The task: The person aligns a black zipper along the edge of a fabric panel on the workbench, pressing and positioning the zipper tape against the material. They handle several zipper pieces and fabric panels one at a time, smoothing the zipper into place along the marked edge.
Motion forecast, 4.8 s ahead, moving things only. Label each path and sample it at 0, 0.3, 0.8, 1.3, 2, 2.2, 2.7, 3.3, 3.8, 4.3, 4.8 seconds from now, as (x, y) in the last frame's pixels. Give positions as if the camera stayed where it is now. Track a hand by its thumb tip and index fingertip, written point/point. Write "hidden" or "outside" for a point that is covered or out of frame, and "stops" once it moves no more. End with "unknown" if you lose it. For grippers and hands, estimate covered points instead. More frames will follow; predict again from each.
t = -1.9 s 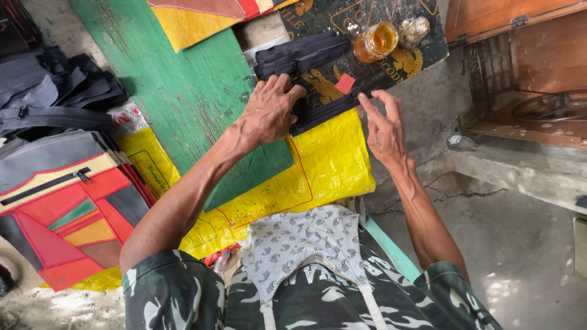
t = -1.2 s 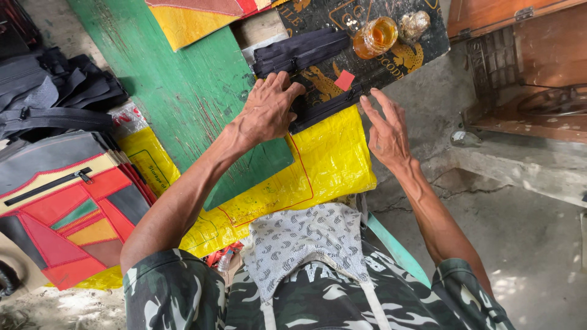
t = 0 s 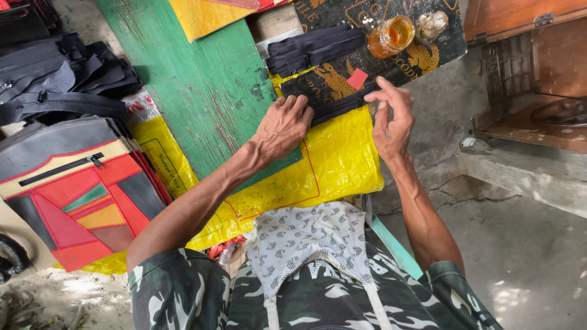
black zipper: (338, 106) (330, 109) (329, 104) (344, 103) (349, 102) stops
left hand: (299, 123)/(301, 116) (303, 117)/(303, 112) (304, 99)/(307, 85) (314, 110)/(312, 104) (315, 119)/(314, 112) (310, 124)/(329, 105) (312, 123)/(339, 107) stops
right hand: (382, 101)/(379, 79) (341, 105)/(334, 78) (342, 109)/(342, 79) (360, 97)/(389, 63) (372, 94)/(401, 63) (376, 91)/(406, 59) (377, 88)/(405, 54) (377, 91)/(406, 60) (427, 66)/(435, 36) (416, 55)/(401, 39) (426, 69)/(409, 42)

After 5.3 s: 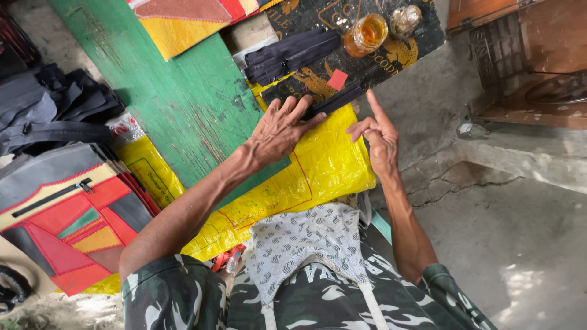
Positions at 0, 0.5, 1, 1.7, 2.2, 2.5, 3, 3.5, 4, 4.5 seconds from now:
black zipper: (331, 103) (331, 104) (331, 103) (329, 105) (326, 109) (326, 109) (324, 108) stops
left hand: (297, 130)/(324, 114) (297, 130)/(325, 115) (296, 130)/(323, 113) (294, 127)/(322, 97) (292, 112)/(296, 76) (295, 120)/(296, 75) (293, 121)/(296, 76) stops
right hand: (369, 131)/(370, 94) (417, 69)/(437, 16) (365, 143)/(367, 100) (362, 136)/(360, 96) (345, 144)/(332, 113) (334, 153)/(315, 125) (348, 142)/(337, 109) (328, 155)/(305, 126) (329, 157)/(310, 129) (411, 50)/(386, 40)

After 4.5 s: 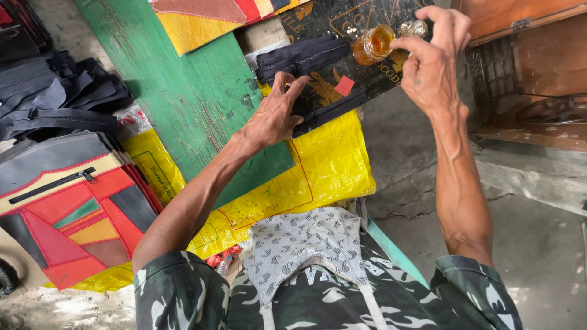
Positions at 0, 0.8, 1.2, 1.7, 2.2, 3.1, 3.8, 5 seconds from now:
right hand: (420, 62)/(397, 51) (342, 152)/(330, 124) (333, 163)/(320, 128) (327, 160)/(311, 128) (326, 161)/(307, 134) (321, 163)/(307, 136) (332, 156)/(321, 126) (417, 60)/(394, 53)

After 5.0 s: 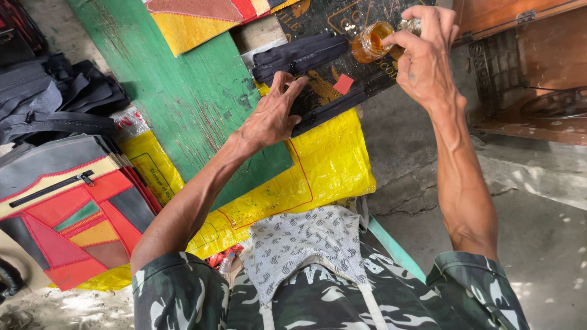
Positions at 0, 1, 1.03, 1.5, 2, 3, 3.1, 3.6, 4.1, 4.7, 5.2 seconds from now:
black zipper: (327, 111) (330, 110) (330, 110) (330, 111) (328, 111) (311, 121) (307, 120) (303, 118) outside outside outside
left hand: (294, 123)/(303, 77) (293, 123)/(303, 78) (293, 123)/(303, 78) (293, 124)/(302, 79) (294, 124)/(304, 79) (294, 121)/(302, 74) (293, 120)/(299, 71) (291, 116)/(295, 64) (287, 84)/(282, 49) (295, 69)/(290, 34) (294, 60)/(290, 28)
right hand: (414, 59)/(390, 52) (381, 121)/(368, 104) (381, 120)/(369, 103) (371, 129)/(356, 105) (368, 134)/(355, 107) (313, 119)/(294, 96) (313, 119)/(294, 94) (312, 113)/(295, 89) outside outside outside

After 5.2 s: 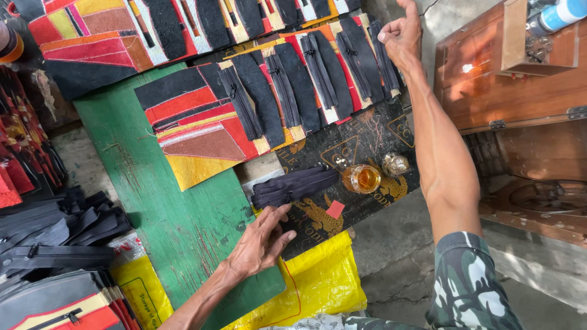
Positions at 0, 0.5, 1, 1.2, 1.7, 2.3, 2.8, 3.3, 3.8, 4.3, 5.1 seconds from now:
black zipper: (57, 256) (57, 256) (57, 256) (57, 256) (94, 245) (65, 230) (338, 248) (340, 245) (340, 248) (320, 257) (323, 256)
left hand: (292, 237)/(289, 205) (290, 236)/(290, 208) (288, 241)/(277, 245) (246, 277)/(244, 261) (78, 281)/(91, 264) (39, 313)/(37, 303) (339, 262)/(332, 265) (339, 260)/(331, 267) (340, 260)/(332, 266) (298, 282)/(291, 264) (298, 282)/(293, 266)
right hand: (371, 21)/outside (379, 12)/outside (411, 130)/(417, 125) (361, 230)/(375, 207) (260, 316)/(257, 290) (285, 294)/(283, 272) (391, 283)/(409, 264) (376, 274)/(390, 255) (358, 269)/(369, 251) (353, 270)/(369, 254) (324, 270)/(362, 258)

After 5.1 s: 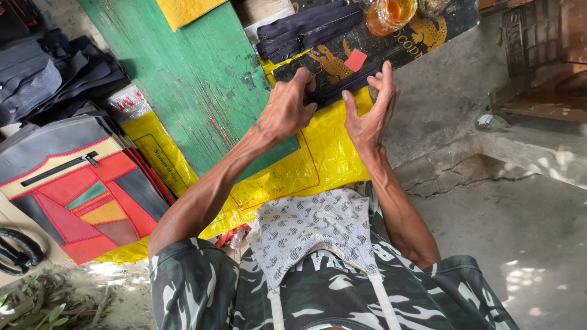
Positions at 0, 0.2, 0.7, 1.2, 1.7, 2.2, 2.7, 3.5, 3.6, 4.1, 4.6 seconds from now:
black zipper: (342, 87) (341, 88) (332, 93) (338, 88) (338, 84) (336, 87) (336, 91) stops
left hand: (314, 107)/(308, 86) (313, 106)/(308, 87) (304, 98)/(293, 80) (307, 97)/(299, 71) (306, 96)/(303, 67) (305, 98)/(304, 66) (304, 96)/(304, 70) (303, 102)/(303, 72) stops
right hand: (344, 93)/(390, 63) (333, 99)/(382, 64) (307, 112)/(359, 68) (388, 78)/(416, 49) (420, 27)/(401, 6) (432, 41)/(413, 8) (456, 90)/(461, 72) (377, 121)/(380, 78) (377, 122)/(376, 79) (364, 128)/(356, 91) (341, 140)/(323, 109)

